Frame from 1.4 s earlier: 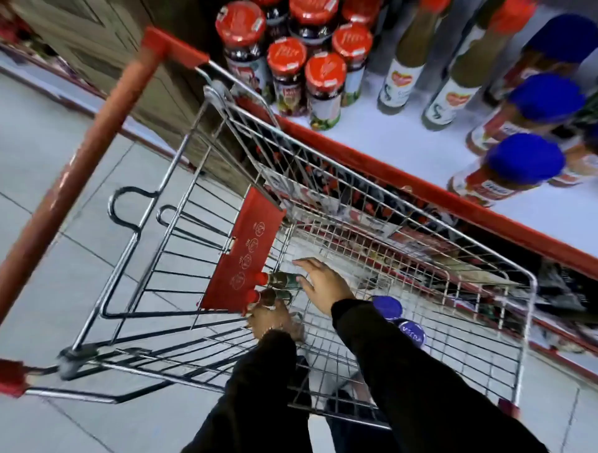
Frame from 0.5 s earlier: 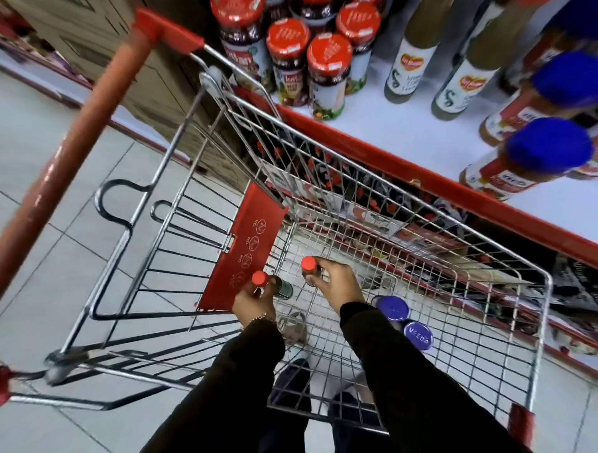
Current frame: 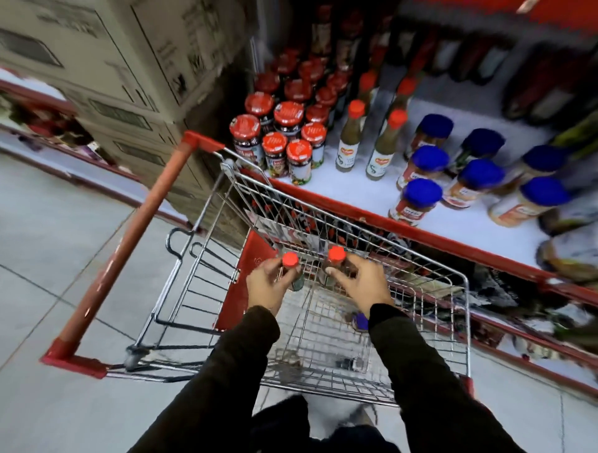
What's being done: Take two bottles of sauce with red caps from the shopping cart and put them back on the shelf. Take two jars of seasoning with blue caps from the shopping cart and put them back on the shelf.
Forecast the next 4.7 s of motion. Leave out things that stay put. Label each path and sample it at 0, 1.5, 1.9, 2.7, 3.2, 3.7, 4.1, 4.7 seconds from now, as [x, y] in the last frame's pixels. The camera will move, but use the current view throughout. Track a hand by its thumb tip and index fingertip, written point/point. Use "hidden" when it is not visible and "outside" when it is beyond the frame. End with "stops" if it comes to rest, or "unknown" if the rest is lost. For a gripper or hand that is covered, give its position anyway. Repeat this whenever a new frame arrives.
red-capped green sauce bottle: [292, 271] [334, 170] stops
red-capped green sauce bottle: [335, 262] [373, 180] stops
blue-capped jar of dark seasoning: [358, 321] [358, 321] [358, 321] [366, 322] [363, 317] [413, 298] [479, 235] [469, 215]
blue-capped jar of orange seasoning: [387, 337] [387, 337] [387, 337] [388, 337] [407, 326] [464, 315] [553, 257] [537, 234]
left hand: [301, 270]/[293, 260] [344, 175]/[330, 162] [362, 270]/[347, 243] [367, 334]/[364, 315] [365, 328]/[354, 307] [423, 310]/[410, 291] [496, 251]/[472, 224] [484, 228]/[461, 203]
right hand: [327, 270]/[339, 256] [377, 200]/[386, 188] [395, 287]/[404, 269] [383, 352]/[390, 331] [399, 340]/[411, 321] [461, 329]/[471, 305] [534, 268]/[557, 252] [528, 248]/[542, 232]

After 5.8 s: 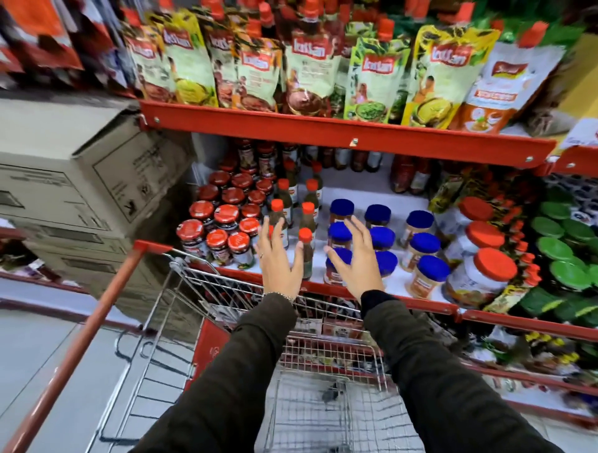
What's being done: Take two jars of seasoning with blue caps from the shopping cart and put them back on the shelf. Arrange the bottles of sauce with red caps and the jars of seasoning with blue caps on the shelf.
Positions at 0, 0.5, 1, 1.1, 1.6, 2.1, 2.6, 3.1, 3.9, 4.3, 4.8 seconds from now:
red-capped green sauce bottle: [278, 220] [270, 250] stops
left hand: [298, 241]/[282, 220] [276, 244]/[271, 234] [282, 241]/[269, 233] [277, 245]/[270, 231] [279, 241]/[265, 237] [273, 246]/[271, 236] [276, 247]/[269, 239] [278, 247]/[262, 234] [374, 261]/[372, 263] [372, 258]/[383, 260] [371, 263]/[372, 262]
right hand: [328, 247]/[345, 221] [294, 244]/[302, 241] [293, 251]/[303, 232] [292, 248]/[305, 236] [299, 253]/[304, 226] [298, 252]/[302, 241] [298, 253]/[302, 243] [303, 250]/[313, 234] [411, 248]/[400, 252] [410, 256]/[394, 254] [411, 264]/[395, 263]

